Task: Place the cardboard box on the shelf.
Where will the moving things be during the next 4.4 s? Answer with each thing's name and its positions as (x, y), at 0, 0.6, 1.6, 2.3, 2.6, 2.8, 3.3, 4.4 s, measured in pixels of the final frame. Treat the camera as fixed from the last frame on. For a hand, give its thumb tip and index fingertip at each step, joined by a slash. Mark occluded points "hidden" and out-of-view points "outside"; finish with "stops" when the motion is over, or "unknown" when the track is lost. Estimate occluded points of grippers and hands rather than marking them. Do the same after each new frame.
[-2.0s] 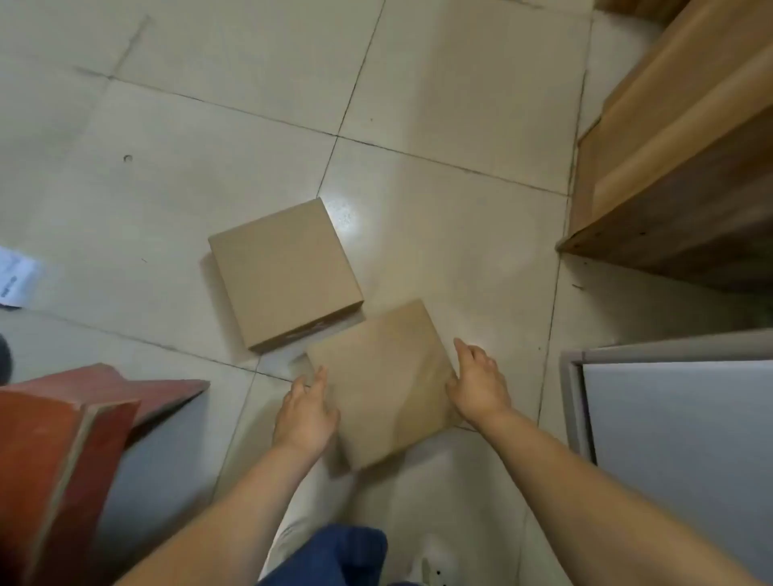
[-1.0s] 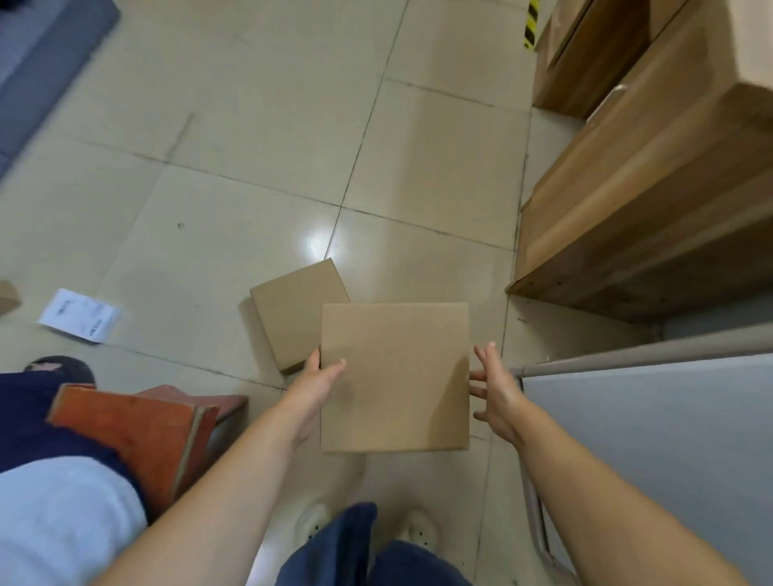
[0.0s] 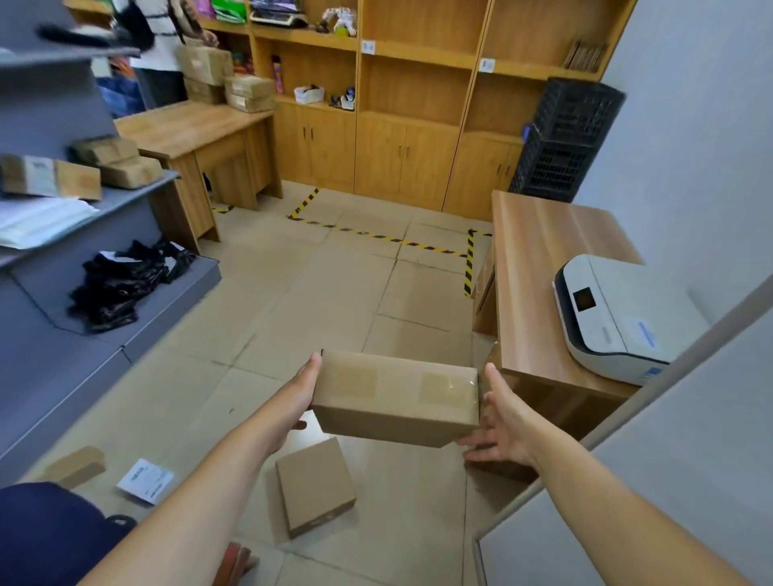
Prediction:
cardboard box labeled 菏泽: (396, 396) (410, 341) (394, 346) (349, 295) (366, 254) (383, 229) (424, 179) (412, 106)
left hand: (313, 349)/(328, 362) (330, 376)/(316, 338) (301, 352)/(311, 298) (266, 317)/(269, 277) (299, 283)/(289, 262) (330, 256)/(317, 234) (385, 207)/(378, 182) (392, 132)/(388, 109)
right hand: (485, 368)/(470, 398) (475, 368)/(474, 363) (490, 311)/(470, 262) (403, 307)/(458, 266) (385, 316)/(436, 265) (402, 288)/(437, 241) (438, 225)/(457, 189) (420, 133)/(435, 114)

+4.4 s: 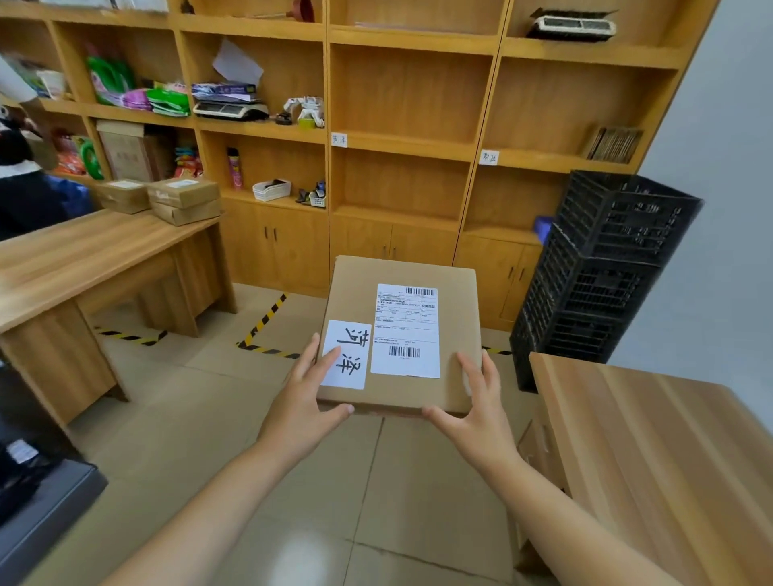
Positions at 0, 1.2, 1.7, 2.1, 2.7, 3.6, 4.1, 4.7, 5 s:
cardboard box labeled 菏泽: (401, 333) (401, 202) (366, 174) (356, 168) (355, 149) (347, 118) (347, 117) (352, 118) (353, 119)
left hand: (351, 404)/(339, 343) (384, 225)/(375, 204) (349, 191)/(343, 173) (342, 181)/(336, 165) (343, 160)/(338, 146) (334, 130)/(331, 117) (335, 119)/(337, 117) stops
right hand: (423, 406)/(458, 350) (412, 226)/(428, 206) (373, 193)/(387, 176) (363, 186)/(374, 171) (361, 164)/(371, 152) (349, 134)/(359, 122) (351, 119)/(361, 118) (358, 117)/(364, 117) (358, 118)/(364, 117)

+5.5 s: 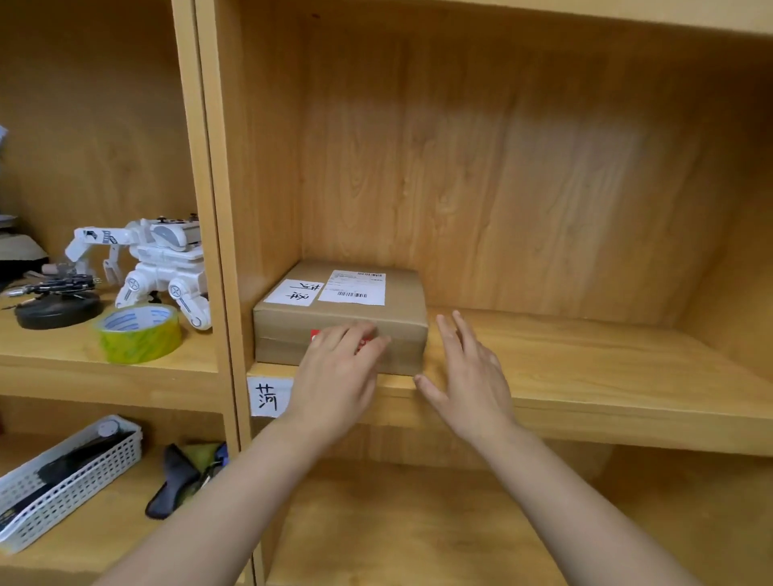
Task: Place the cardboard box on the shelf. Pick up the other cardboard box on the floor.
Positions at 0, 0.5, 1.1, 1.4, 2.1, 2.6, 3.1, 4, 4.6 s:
cardboard box labeled 菏泽: (343, 314) (326, 325) hidden hidden hidden hidden hidden hidden hidden
left hand: (366, 367)/(381, 342) (480, 494)/(501, 463) unknown
right hand: (416, 377)/(441, 318) (526, 541)/(553, 490) unknown

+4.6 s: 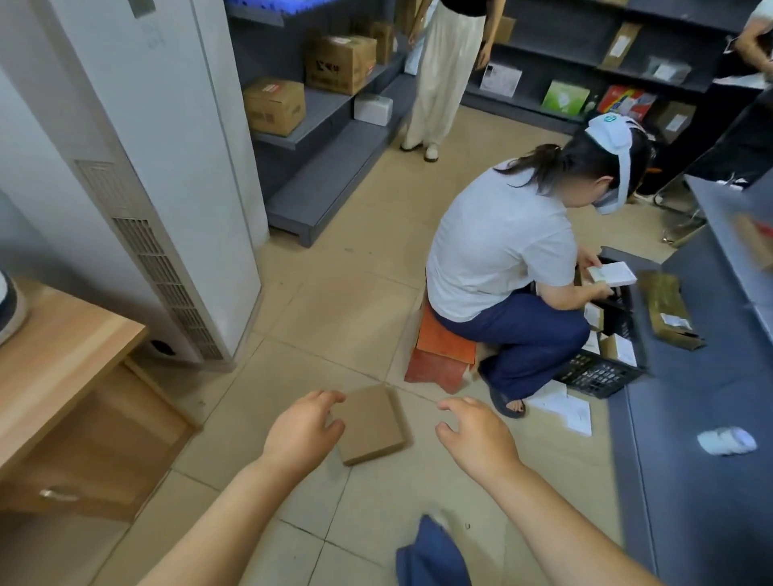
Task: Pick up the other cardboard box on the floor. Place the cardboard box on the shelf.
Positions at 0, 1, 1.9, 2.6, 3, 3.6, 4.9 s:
cardboard box labeled 枣庄: (368, 424) (368, 424) (362, 421) (354, 394) (335, 343) (276, 296) (177, 223)
left hand: (341, 413)/(343, 389) (352, 393)/(346, 382) (347, 439)/(339, 421) (334, 418)/(316, 397) (307, 371)/(293, 359) (222, 338)/(191, 291) (67, 269)/(51, 212)
right hand: (441, 417)/(437, 396) (399, 383)/(394, 374) (387, 424)/(381, 409) (388, 388)/(381, 368) (379, 332)/(375, 308) (320, 251)/(330, 261) (248, 148)/(226, 186)

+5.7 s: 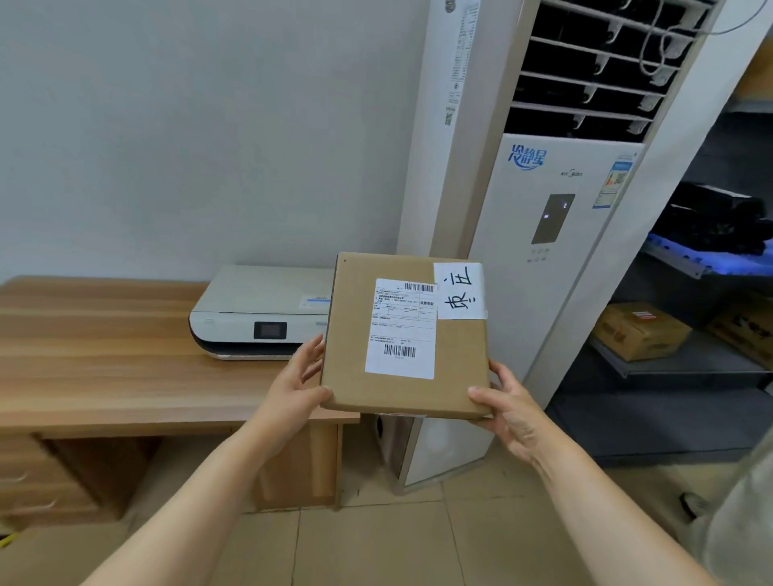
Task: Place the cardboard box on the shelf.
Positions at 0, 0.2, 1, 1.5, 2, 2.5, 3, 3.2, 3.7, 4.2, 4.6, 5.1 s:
cardboard box labeled 枣庄: (406, 336) (398, 329) (193, 332) (3, 322) outside outside outside outside outside outside outside outside
left hand: (334, 389)/(323, 333) (325, 389)/(317, 328) (127, 417)/(108, 365) outside outside outside outside outside outside outside outside outside
right hand: (464, 394)/(474, 361) (457, 386)/(463, 351) (268, 350)/(261, 314) (108, 326)/(86, 302) outside outside outside outside outside outside outside outside

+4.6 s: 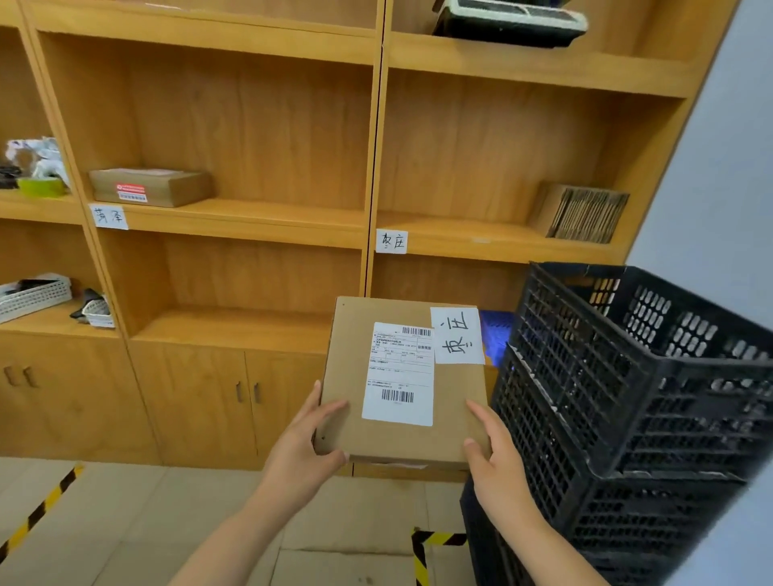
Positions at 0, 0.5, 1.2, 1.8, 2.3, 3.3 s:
cardboard box labeled 枣庄: (403, 381) (396, 274) (425, 210) (426, 204) (420, 200) (421, 196)
left hand: (346, 450)/(351, 400) (357, 319)/(362, 285) (397, 246)/(397, 219) (398, 226)/(406, 206) (390, 218)/(402, 201) (387, 225)/(400, 201)
right hand: (466, 438)/(462, 398) (437, 314)/(435, 287) (450, 242)/(451, 222) (444, 227)/(445, 208) (441, 212)/(442, 199) (445, 219)/(448, 188)

